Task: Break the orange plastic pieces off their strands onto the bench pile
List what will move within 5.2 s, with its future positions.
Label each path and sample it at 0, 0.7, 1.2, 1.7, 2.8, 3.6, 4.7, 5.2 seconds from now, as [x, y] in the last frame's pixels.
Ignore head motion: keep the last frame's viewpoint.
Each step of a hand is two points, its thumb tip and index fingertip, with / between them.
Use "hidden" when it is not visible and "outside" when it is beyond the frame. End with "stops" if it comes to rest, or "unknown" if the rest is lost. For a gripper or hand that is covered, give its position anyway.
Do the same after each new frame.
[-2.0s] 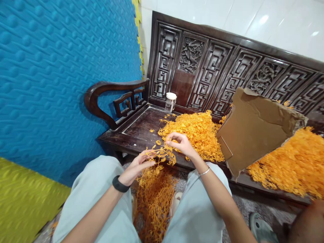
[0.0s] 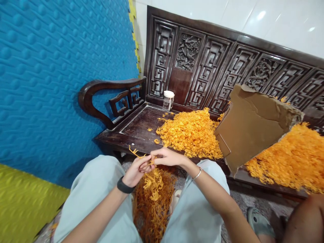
orange plastic branched strand: [152, 173] [152, 172] [150, 172] [144, 168] [167, 170] [176, 173] [164, 159] [156, 167]
left hand: [152, 155]/[139, 169] [147, 157]/[134, 168] [141, 157]/[129, 168] [138, 152]/[125, 166] [174, 166]/[172, 173] [179, 176]/[180, 173] [164, 154]/[172, 144] [167, 152]/[168, 151]
right hand: [152, 163]/[154, 166] [152, 164]/[152, 168] [152, 162]/[153, 165] [150, 159]/[153, 163] [196, 112]/[194, 112] [186, 112]/[184, 113] [184, 126]/[181, 125] [171, 135]/[167, 136]

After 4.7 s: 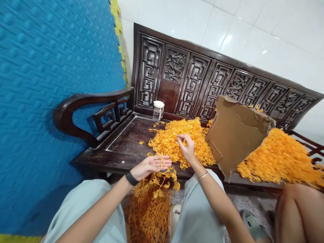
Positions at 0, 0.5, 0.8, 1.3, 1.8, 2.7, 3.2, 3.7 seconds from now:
orange plastic branched strand: [163, 175] [157, 187] [164, 176] [173, 156] [158, 191] [155, 169] [140, 159] [114, 153]
left hand: [162, 170]/[169, 157] [167, 168]/[167, 166] [184, 159]/[179, 161] [194, 138]/[185, 143] [172, 158]/[163, 162] [140, 129]/[155, 141] [141, 133]/[145, 145] [125, 136]/[116, 147]
right hand: [179, 138]/[176, 137] [168, 149]/[165, 150] [170, 140]/[167, 141] [191, 136]/[184, 145] [171, 164]/[169, 164] [163, 155]/[159, 158] [156, 157]/[155, 153] [163, 149]/[161, 145]

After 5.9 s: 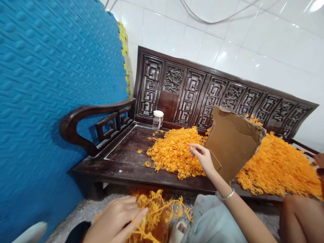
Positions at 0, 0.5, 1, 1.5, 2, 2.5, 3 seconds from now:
orange plastic branched strand: [154, 213] [159, 213] [144, 205] [136, 209] [133, 207] [123, 212] [118, 217]
left hand: [146, 212]/[140, 232] [157, 203]/[147, 214] [158, 185]/[136, 205] [143, 207]/[116, 229] [132, 206]/[119, 224] [121, 211]/[107, 231] [116, 213]/[100, 235]
right hand: [190, 149]/[188, 146] [171, 143]/[169, 143] [167, 147]/[165, 147] [164, 158]/[160, 156] [137, 161]/[132, 155] [136, 164]/[137, 156] [145, 166]/[144, 158]

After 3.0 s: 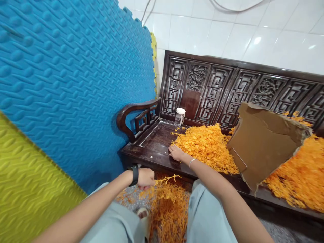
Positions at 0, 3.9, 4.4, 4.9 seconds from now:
orange plastic branched strand: [154, 185] hidden [157, 139] [154, 135]
clear water bottle with white lid: [180, 117] [174, 114] [172, 111] [176, 92]
right hand: [169, 154]/[169, 148] [175, 113]/[179, 109] [172, 112]/[176, 105] [177, 94]/[183, 81]

